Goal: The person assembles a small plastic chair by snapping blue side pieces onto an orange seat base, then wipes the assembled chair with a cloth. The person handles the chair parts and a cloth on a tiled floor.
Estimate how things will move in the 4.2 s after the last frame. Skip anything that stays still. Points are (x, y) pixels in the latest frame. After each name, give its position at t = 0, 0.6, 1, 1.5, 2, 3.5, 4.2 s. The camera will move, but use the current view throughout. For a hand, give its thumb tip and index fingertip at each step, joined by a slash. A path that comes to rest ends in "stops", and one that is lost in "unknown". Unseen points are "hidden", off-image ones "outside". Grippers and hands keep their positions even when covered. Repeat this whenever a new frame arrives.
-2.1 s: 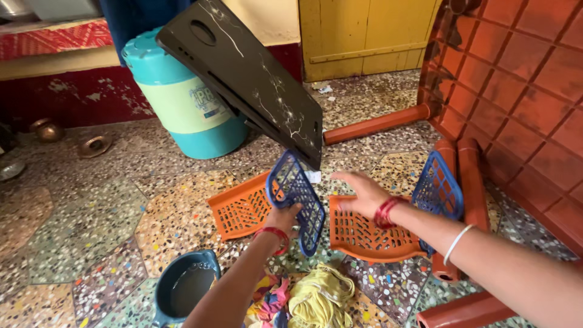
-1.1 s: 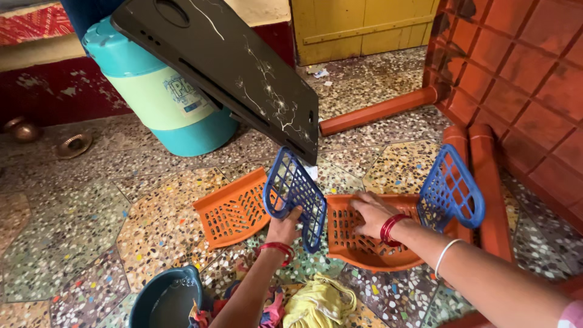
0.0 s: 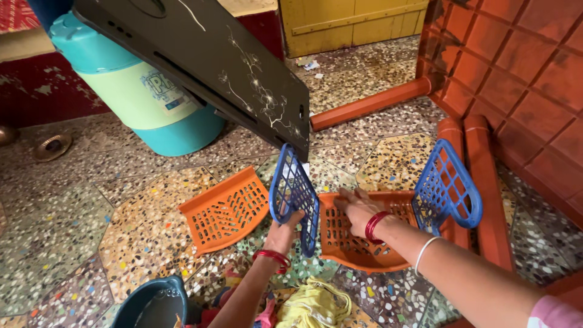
blue plastic lattice side panel: (294, 194) (290, 191) (297, 187) (295, 190) (330, 186) (291, 199) (291, 198)
left hand: (302, 212)/(290, 198) (295, 210)/(296, 208) (303, 204)/(301, 207) (305, 210)/(303, 201) (323, 213)/(305, 193) (312, 231)/(305, 217) (312, 233)/(310, 218)
right hand: (356, 227)/(334, 201) (359, 229)/(329, 199) (359, 233)/(328, 194) (351, 250)/(330, 196) (353, 248)/(334, 203) stops

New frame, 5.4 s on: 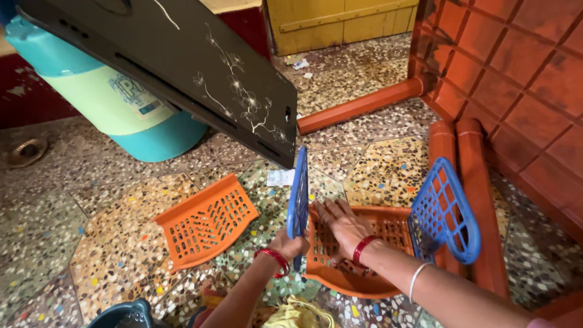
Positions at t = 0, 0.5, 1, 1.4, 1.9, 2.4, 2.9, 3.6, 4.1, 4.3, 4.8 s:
blue plastic lattice side panel: (299, 202) (305, 217) (310, 212) (291, 199) (289, 199) (290, 203) (293, 200) (276, 184) (259, 198) (250, 182) (249, 165)
orange perforated plastic tray: (360, 249) (360, 250) (363, 248) (345, 241) (344, 241) (343, 240) (341, 224) (328, 226) (321, 233) (316, 224) (317, 194)
blue plastic lattice side panel: (441, 213) (441, 213) (441, 213) (418, 212) (417, 212) (416, 212) (407, 183) (377, 172) (360, 171) (375, 159) (425, 121)
left hand: (304, 241)/(306, 233) (317, 244)/(308, 212) (301, 267)/(300, 264) (287, 264)/(286, 251) (283, 265)/(283, 251) (258, 231)/(259, 234) (269, 229)/(283, 219) (288, 232)/(276, 227) (285, 250)/(277, 236) (272, 250)/(259, 222) (180, 200)/(219, 201)
right hand: (337, 265)/(316, 202) (325, 264)/(321, 217) (335, 298)/(322, 275) (316, 282)/(308, 267) (314, 280)/(306, 269) (315, 277)/(299, 260) (316, 261)/(300, 248) (312, 263)/(304, 255) (387, 203)/(381, 205) (400, 189)/(373, 206) (400, 156)/(395, 164)

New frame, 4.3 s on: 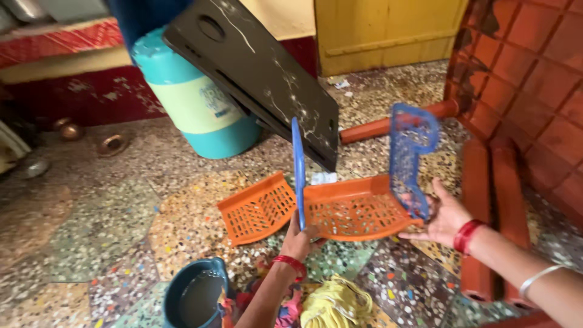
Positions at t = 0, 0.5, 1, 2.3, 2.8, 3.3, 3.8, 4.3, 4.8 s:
blue plastic lattice side panel: (299, 171) (301, 155) (254, 143) (241, 141) (262, 151) (293, 229) (307, 256) (301, 242) (310, 209)
orange perforated plastic tray: (355, 210) (360, 181) (351, 163) (383, 149) (389, 158) (391, 192) (414, 180) (416, 188) (434, 191)
blue plastic lattice side panel: (410, 157) (457, 123) (490, 82) (566, 54) (559, 72) (537, 219) (511, 257) (467, 252) (494, 259)
left hand: (317, 228)/(305, 207) (257, 173)/(278, 182) (273, 141)/(299, 147) (261, 165)/(278, 156) (277, 170)/(299, 171) (290, 157)/(319, 167) (308, 153)/(324, 134) (316, 124)/(282, 109) (306, 117)/(291, 106)
right hand: (432, 182)/(407, 197) (433, 155)/(429, 162) (446, 132)/(432, 140) (508, 128)/(484, 111) (512, 133)/(495, 136) (523, 125)/(469, 136) (514, 120)/(459, 129) (534, 84)/(479, 110) outside/(512, 109)

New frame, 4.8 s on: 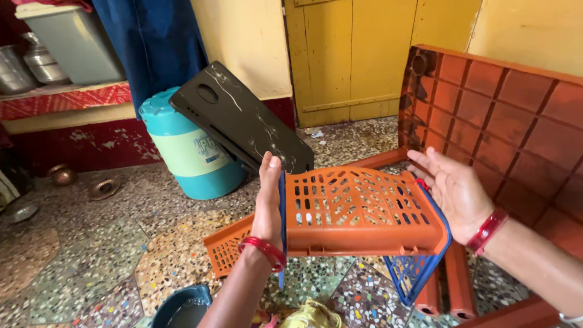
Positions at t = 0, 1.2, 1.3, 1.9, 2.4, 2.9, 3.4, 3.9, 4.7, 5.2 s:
blue plastic lattice side panel: (282, 228) (279, 183) (277, 181) (295, 198) (308, 215) (280, 209) (281, 196) (276, 189) (272, 172) (273, 168)
orange perforated plastic tray: (360, 210) (350, 225) (354, 218) (356, 219) (370, 243) (357, 246) (361, 244) (362, 237) (352, 213) (359, 214)
blue plastic lattice side panel: (419, 264) (395, 160) (397, 151) (451, 178) (465, 195) (460, 188) (472, 178) (452, 167) (424, 145) (435, 143)
left hand: (274, 163)/(268, 156) (259, 180)/(275, 177) (264, 178)/(282, 180) (277, 181)/(282, 167) (284, 194)/(301, 192) (279, 213)/(291, 222) (285, 208)/(298, 207) (288, 210)/(305, 213) (276, 201)/(300, 201) (276, 197)/(301, 199)
right hand: (435, 152)/(407, 158) (421, 170)/(408, 174) (414, 163)/(406, 170) (443, 164)/(420, 163) (439, 203)/(434, 205) (432, 211)/(427, 213) (434, 220)/(425, 225) (433, 211)/(420, 215) (422, 193)/(408, 194) (427, 192)/(413, 191)

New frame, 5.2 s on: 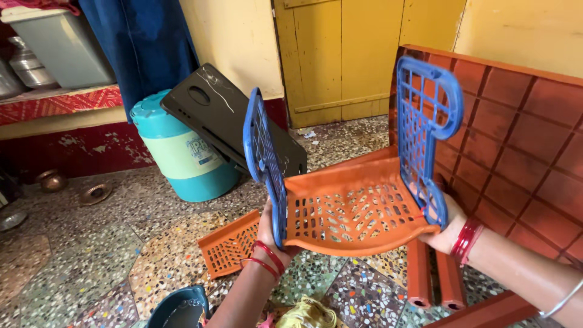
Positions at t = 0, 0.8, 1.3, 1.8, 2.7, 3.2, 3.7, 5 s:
blue plastic lattice side panel: (265, 166) (295, 149) (348, 164) (302, 169) (297, 206) (296, 220) stops
orange perforated plastic tray: (351, 210) (338, 219) (345, 243) (333, 230) (340, 241) (344, 248) stops
blue plastic lattice side panel: (423, 138) (403, 204) (399, 257) (390, 219) (387, 215) (371, 221) stops
left hand: (268, 196)/(294, 197) (312, 224)/(306, 215) (312, 220)/(322, 227) (307, 230)/(308, 230) (330, 257)/(327, 256) (354, 229)/(337, 207) (349, 215)/(326, 178) (271, 231)/(254, 202)
right hand: (416, 187)/(403, 187) (410, 209)/(405, 216) (418, 208)/(408, 215) (426, 160)/(403, 178) (384, 205)/(395, 178) (370, 213)/(379, 180) (365, 218)/(365, 174) (349, 223)/(323, 186)

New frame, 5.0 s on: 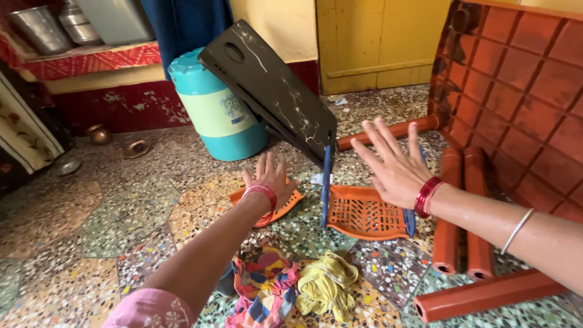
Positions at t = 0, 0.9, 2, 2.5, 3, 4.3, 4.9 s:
orange perforated plastic tray: (271, 202) (271, 202) (279, 192) (288, 213) (308, 211) (292, 200) (287, 179)
pink multicolored cloth: (264, 287) (264, 287) (264, 287) (264, 287) (271, 269) (242, 193) (281, 225)
left hand: (298, 182)/(282, 155) (282, 242)/(280, 228) (273, 184)/(260, 172) (258, 201)/(253, 201) (278, 288)/(284, 269) (261, 177)/(233, 160) (299, 235)/(288, 212)
right hand: (377, 177)/(353, 138) (324, 241)/(299, 228) (269, 208)/(279, 174) (301, 203)/(294, 192) (313, 193)/(309, 188) (293, 204)/(290, 182) (312, 178)/(301, 178)

